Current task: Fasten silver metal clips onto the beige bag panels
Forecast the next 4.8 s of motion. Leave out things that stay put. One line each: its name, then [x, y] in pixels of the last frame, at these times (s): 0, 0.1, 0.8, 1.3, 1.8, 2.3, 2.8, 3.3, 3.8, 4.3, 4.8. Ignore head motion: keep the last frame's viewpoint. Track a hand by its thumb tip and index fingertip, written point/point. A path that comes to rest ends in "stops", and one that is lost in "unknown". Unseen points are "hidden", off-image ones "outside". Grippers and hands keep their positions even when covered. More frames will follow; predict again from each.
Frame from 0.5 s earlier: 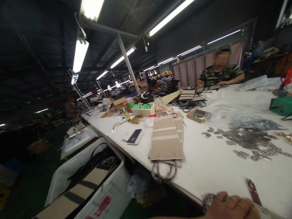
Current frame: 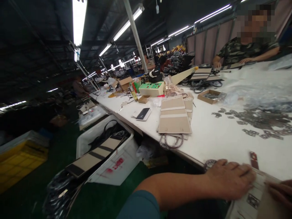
beige bag panel with handles: [260, 204] [261, 200] outside outside outside outside outside outside outside outside outside
silver metal clip: hidden hidden [276, 191] [266, 177] [257, 170] [252, 169] [253, 168] [256, 172] stops
left hand: [252, 185]/[253, 176] [253, 185]/[254, 174] [248, 175]/[253, 165] [247, 173]/[249, 161] [247, 173]/[250, 162] [248, 168]/[251, 161] [262, 164]/[248, 162] [254, 164]/[250, 162] stops

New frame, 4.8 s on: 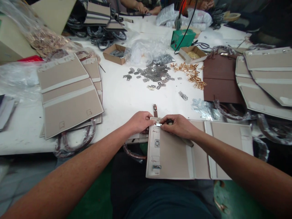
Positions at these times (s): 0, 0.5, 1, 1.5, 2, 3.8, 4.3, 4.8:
beige bag panel with handles: [199, 151] [201, 151] [202, 153] [203, 152] [204, 152] outside [288, 82] [284, 79]
beige bag panel with handles: [69, 94] [69, 94] [69, 94] [69, 94] [69, 94] [69, 94] [59, 100] [43, 110]
metal hand tool: [186, 141] [185, 141] [176, 117] [161, 119] [151, 118] hidden hidden hidden
right hand: [163, 126]/[162, 126] [164, 123]/[164, 122] [186, 93]/[186, 109] [156, 97]/[164, 112] [139, 107]/[152, 120] unknown

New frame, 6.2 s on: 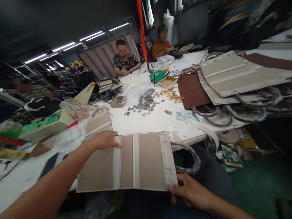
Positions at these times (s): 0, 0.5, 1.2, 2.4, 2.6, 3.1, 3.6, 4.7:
beige bag panel with handles: [127, 162] [134, 156] [130, 146] [122, 170] [121, 169] [121, 163] [122, 162] [119, 168]
right hand: [169, 189]/[169, 195] [166, 186]/[162, 191] [162, 179]/[159, 186] [162, 141]/[161, 138] [162, 142]/[162, 139] [163, 143]/[162, 140] [163, 138]/[163, 138] [163, 129]/[165, 130]

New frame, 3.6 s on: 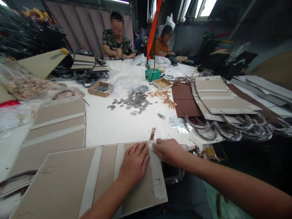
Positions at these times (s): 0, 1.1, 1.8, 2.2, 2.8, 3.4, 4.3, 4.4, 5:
beige bag panel with handles: [103, 182] [98, 187] [97, 189] [97, 186] [101, 189] [102, 188] [99, 193] [99, 193] [100, 198]
metal hand tool: hidden [180, 147] hidden hidden hidden [152, 143] [141, 146] [142, 148] [150, 144]
silver metal clip: hidden [158, 137] [149, 147] stops
left hand: [147, 156]/[149, 145] [148, 158]/[148, 146] [148, 159]/[147, 147] [148, 159]/[148, 147] [148, 146]/[143, 147] [149, 146]/[143, 148] unknown
right hand: [157, 147]/[156, 146] [160, 137]/[160, 137] [152, 147]/[151, 150] [152, 147]/[152, 147] [153, 148]/[153, 148] [160, 122]/[162, 135] [132, 139]/[142, 151] [136, 137]/[145, 149] [143, 141]/[151, 151]

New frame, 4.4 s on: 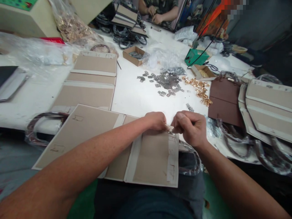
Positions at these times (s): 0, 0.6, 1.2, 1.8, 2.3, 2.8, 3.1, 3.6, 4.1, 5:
beige bag panel with handles: [116, 147] [119, 151] [120, 142] [121, 142] [120, 144] [124, 144] stops
metal hand tool: [179, 127] [188, 128] hidden hidden hidden hidden hidden hidden [192, 127] hidden
silver metal clip: hidden hidden hidden [187, 102] [190, 100] [181, 109] [175, 109] [166, 107] [169, 110] [169, 109]
left hand: [169, 130]/[162, 128] [167, 127]/[166, 125] [147, 160]/[163, 151] [148, 161]/[163, 151] [148, 165]/[164, 152] [164, 133]/[164, 134] [170, 110]/[166, 103] [167, 107]/[166, 112] [170, 111]/[168, 111] [170, 112]/[170, 111]
right hand: [178, 113]/[179, 130] [182, 121]/[185, 135] [184, 107]/[182, 110] [190, 105]/[189, 106] [191, 105]/[191, 110] [184, 111]/[182, 108] [179, 109]/[176, 110] [188, 103]/[185, 106] [175, 110]/[174, 114] [171, 111]/[170, 114]

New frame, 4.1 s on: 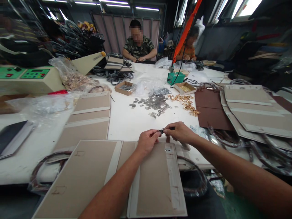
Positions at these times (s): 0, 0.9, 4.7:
beige bag panel with handles: [120, 179] [120, 179] [117, 150]
left hand: [160, 132]/[160, 133] [161, 134]/[162, 132] [142, 177]/[153, 175]
right hand: [165, 131]/[165, 135] [162, 132]/[162, 136] [143, 154]/[146, 145]

